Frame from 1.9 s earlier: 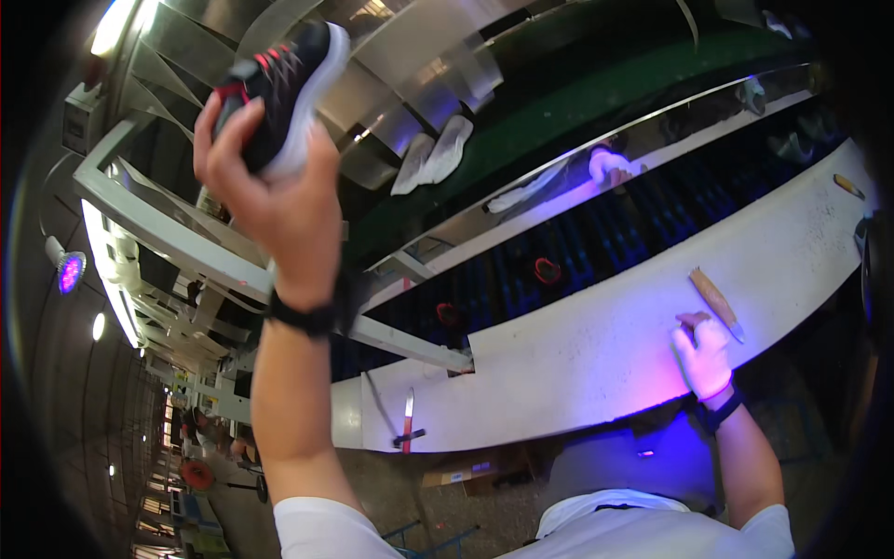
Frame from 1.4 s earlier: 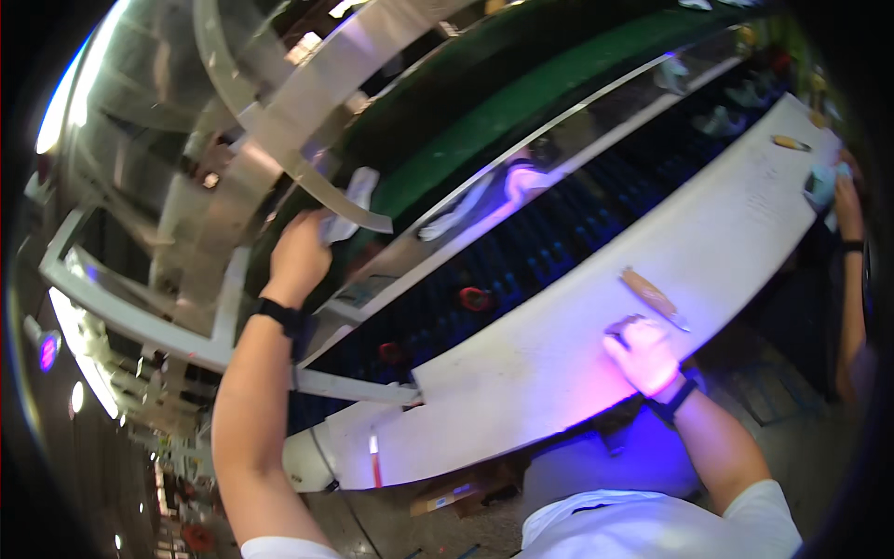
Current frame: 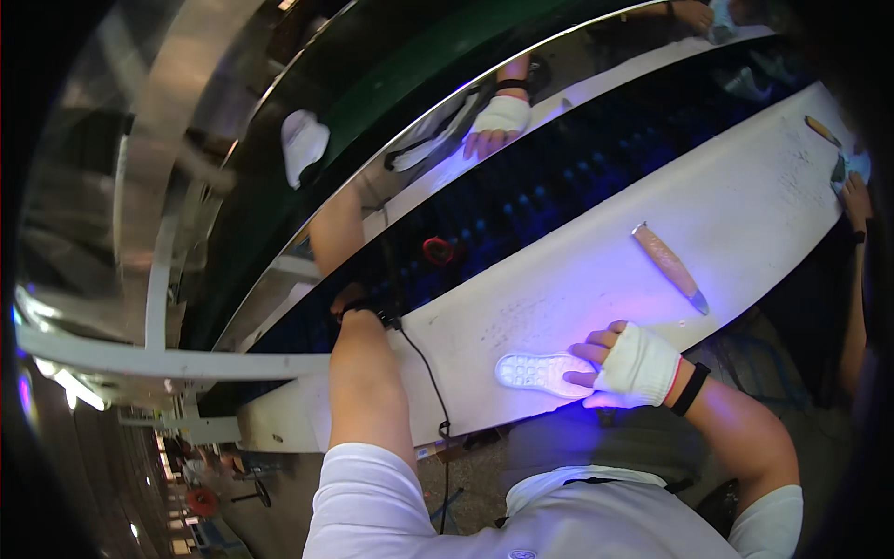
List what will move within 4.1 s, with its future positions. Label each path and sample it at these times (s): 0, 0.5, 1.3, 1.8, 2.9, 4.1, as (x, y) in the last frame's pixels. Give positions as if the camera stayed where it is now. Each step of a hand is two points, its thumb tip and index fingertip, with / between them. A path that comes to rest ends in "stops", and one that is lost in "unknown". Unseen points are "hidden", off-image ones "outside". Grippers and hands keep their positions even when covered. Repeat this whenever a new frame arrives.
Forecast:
black shoe upper with pink laces: (349, 293) (361, 265) (536, 383) (523, 455) (560, 422) (527, 413)
white shoe sole: (548, 373) (533, 309) (599, 355) (641, 341) (597, 432) (536, 438)
left hand: (355, 275)/(344, 281) (357, 249)/(347, 254) (544, 394)/(554, 362) (566, 389)/(554, 366) (568, 458)/(553, 440) (541, 446)/(508, 387)
right hand: (590, 406)/(583, 375) (573, 347)/(594, 334) (614, 390)/(605, 363) (632, 375)/(644, 361) (570, 458)/(602, 440) (546, 434)/(557, 420)

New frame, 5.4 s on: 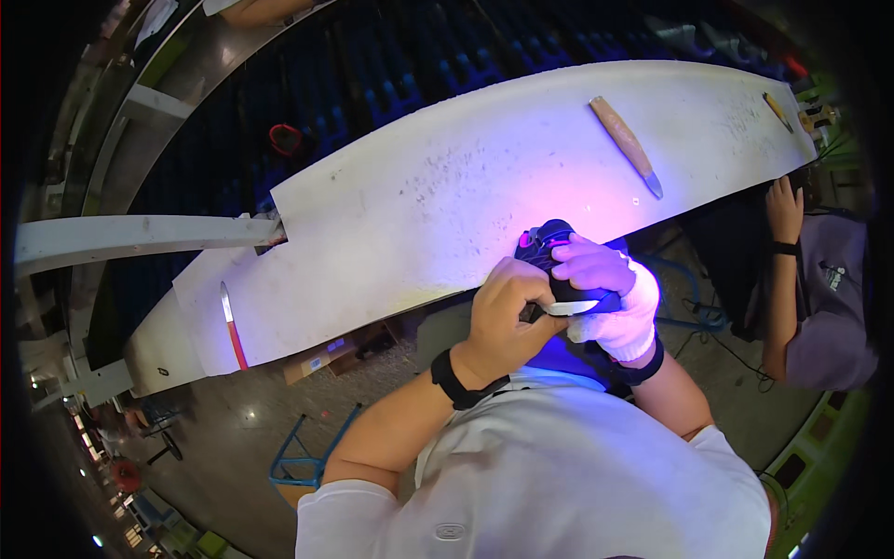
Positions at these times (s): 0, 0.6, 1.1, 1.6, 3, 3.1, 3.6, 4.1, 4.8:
black shoe upper with pink laces: (556, 261) (595, 249) (501, 239) (486, 222) (408, 216) (149, 56) hidden hidden hidden
white shoe sole: (570, 306) (612, 280) (542, 237) (532, 207) (453, 243) (245, 55) hidden hidden hidden
white shoe sole: (156, 17) (156, 17) (156, 17) (156, 17) (156, 17) (156, 17) (156, 17) (318, 56) (518, 177)
left hand: (571, 312)/(546, 296) (586, 294)/(585, 262) (518, 270)/(507, 194) (507, 257)/(472, 222) (391, 262)/(362, 219) (180, 135)/(119, 96) unknown
right hand: (562, 339)/(574, 282) (605, 295)/(614, 248) (545, 241)/(517, 179) (520, 152)/(514, 165) (551, 221)/(564, 176) (578, 183)/(584, 158) (566, 180)/(570, 176) (557, 179)/(562, 177) (546, 200)/(549, 165)

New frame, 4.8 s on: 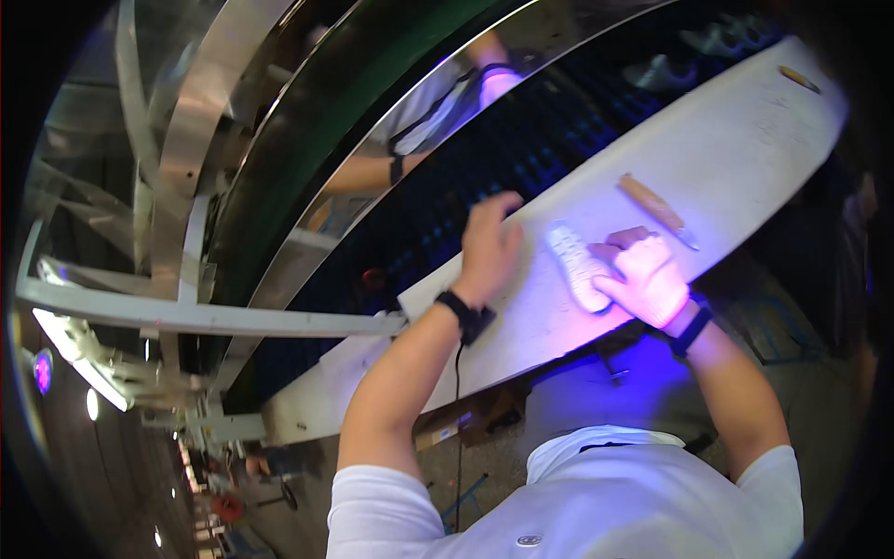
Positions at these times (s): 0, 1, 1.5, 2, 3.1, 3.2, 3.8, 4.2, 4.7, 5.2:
black shoe upper with pink laces: (373, 281) (444, 241) (586, 350) (502, 340) (567, 347) (568, 347) (560, 339) (552, 343) (530, 350) (588, 326)
white shoe sole: (577, 266) (574, 267) (593, 269) (631, 305) (616, 368) (615, 369) (579, 378) (563, 384) (552, 387) (614, 357)
left hand: (515, 229)/(512, 207) (434, 245)/(436, 235) (551, 357)/(567, 325) (566, 300)/(552, 273) (592, 388)/(568, 378) (592, 389)/(567, 380) (537, 372)/(552, 362) (555, 395)/(547, 362) (555, 384)/(523, 338) (604, 372)/(601, 325)
right hand: (603, 280)/(603, 249) (609, 271)/(610, 267) (617, 318)/(629, 307) (641, 305)/(646, 291) (595, 383)/(616, 361) (594, 384)/(616, 362) (582, 387)/(600, 365) (572, 378)/(593, 354) (559, 376)/(565, 366) (600, 392)/(608, 328)

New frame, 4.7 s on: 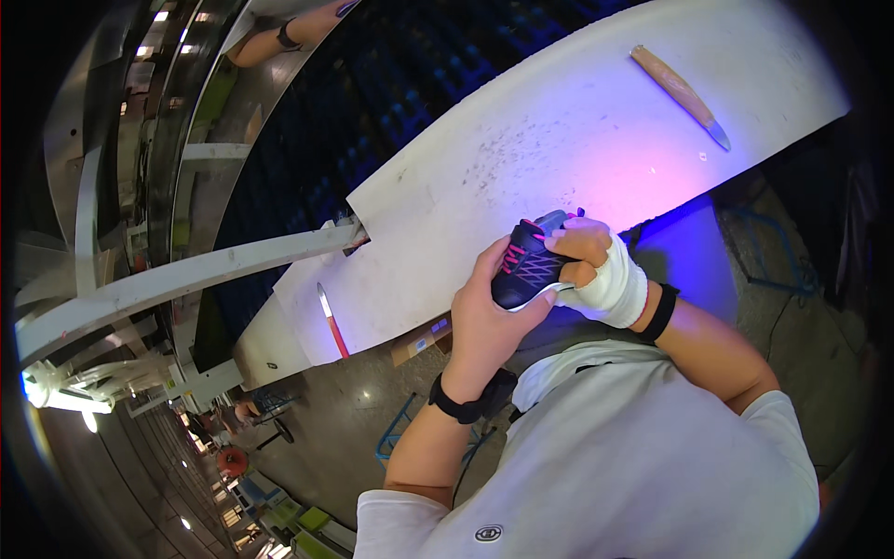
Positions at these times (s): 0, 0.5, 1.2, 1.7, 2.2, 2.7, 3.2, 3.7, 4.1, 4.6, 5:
black shoe upper with pink laces: (529, 261) (626, 228) (619, 230) (670, 214) (548, 207) (544, 193) (597, 173) (580, 227) (504, 228) hidden hidden
white shoe sole: (542, 295) (628, 268) (631, 272) (686, 244) (590, 197) (589, 169) (616, 169) (599, 258) (532, 255) hidden hidden
left hand: (552, 296)/(507, 237) (615, 284)/(616, 226) (641, 285)/(608, 266) (671, 266)/(647, 229) (577, 247)/(557, 157) (577, 229)/(534, 194) (630, 211)/(555, 168) (603, 304)/(589, 206) (504, 264)/(477, 233) unknown
right hand: (553, 283)/(563, 274) (621, 317)/(636, 235) (624, 303)/(631, 236) (693, 248)/(692, 208) (629, 171)/(594, 146) (570, 95)/(569, 127) (584, 105)/(575, 138) (600, 301)/(599, 189) (605, 202)/(607, 147) (617, 147)/(627, 140) (623, 140)/(630, 135)

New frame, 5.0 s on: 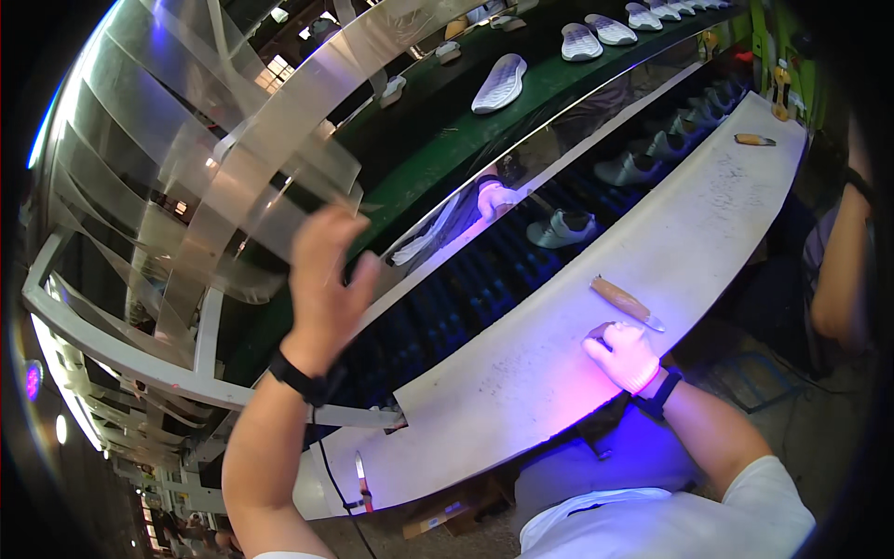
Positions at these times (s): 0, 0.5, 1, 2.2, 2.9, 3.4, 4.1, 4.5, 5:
light blue shoe upper: (562, 231) (562, 231) (568, 233) (527, 410) (558, 411) (556, 428) (551, 429) (532, 437) (516, 445)
white shoe sole: (499, 82) (490, 76) (482, 71) (604, 383) (584, 432) (579, 447) (571, 454) (542, 467) (529, 471)
left hand: (364, 258)/(360, 218) (525, 271)/(519, 245) (563, 254)/(562, 224) (535, 455)/(548, 438) (569, 425)/(555, 422) (569, 464)/(548, 456) (549, 464)/(549, 439) (538, 477)/(528, 449) (524, 481)/(504, 446)
right hand: (587, 347)/(594, 342) (460, 105)/(471, 89) (478, 119)/(486, 112) (609, 374)/(611, 361) (594, 430)/(601, 416) (581, 456)/(592, 438) (564, 469)/(583, 442) (560, 468)/(567, 445) (548, 473)/(559, 446)

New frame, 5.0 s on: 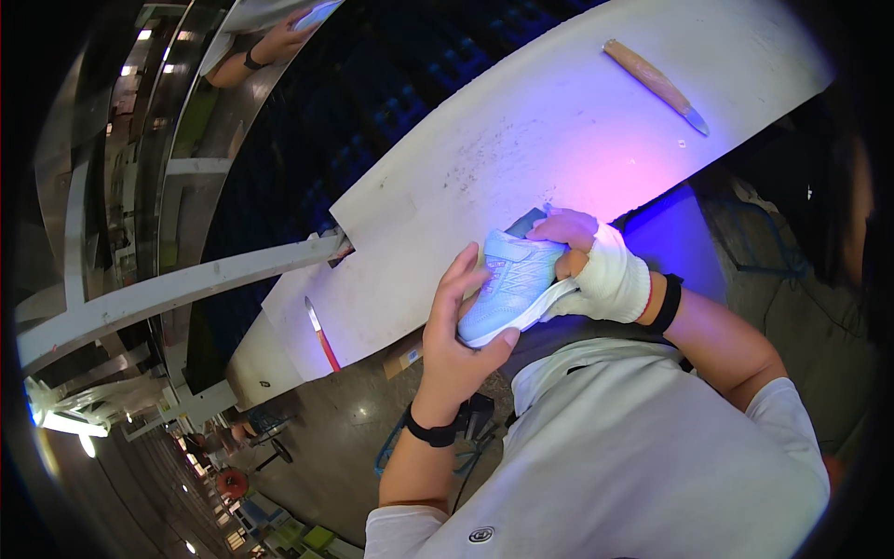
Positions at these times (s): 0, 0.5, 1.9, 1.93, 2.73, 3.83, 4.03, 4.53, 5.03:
light blue shoe upper: (510, 277) (515, 275) (658, 211) (661, 210) (529, 183) (604, 235) (546, 230) (156, 172) hidden
white shoe sole: (528, 313) (542, 304) (691, 237) (694, 235) (562, 163) (630, 239) (556, 273) (233, 173) hidden
left hand: (522, 329)/(488, 274) (527, 325)/(486, 258) (669, 259)/(647, 221) (671, 255)/(649, 219) (565, 227)/(522, 155) (611, 270)/(573, 185) (571, 314)/(536, 228) (194, 311)/(124, 323) unknown
right hand: (550, 312)/(567, 275) (538, 298)/(555, 280) (683, 262)/(681, 207) (683, 258)/(682, 204) (528, 177)/(519, 140) (610, 216)/(562, 169) (580, 280)/(582, 174) (618, 118)/(613, 109) (591, 136)/(599, 135)

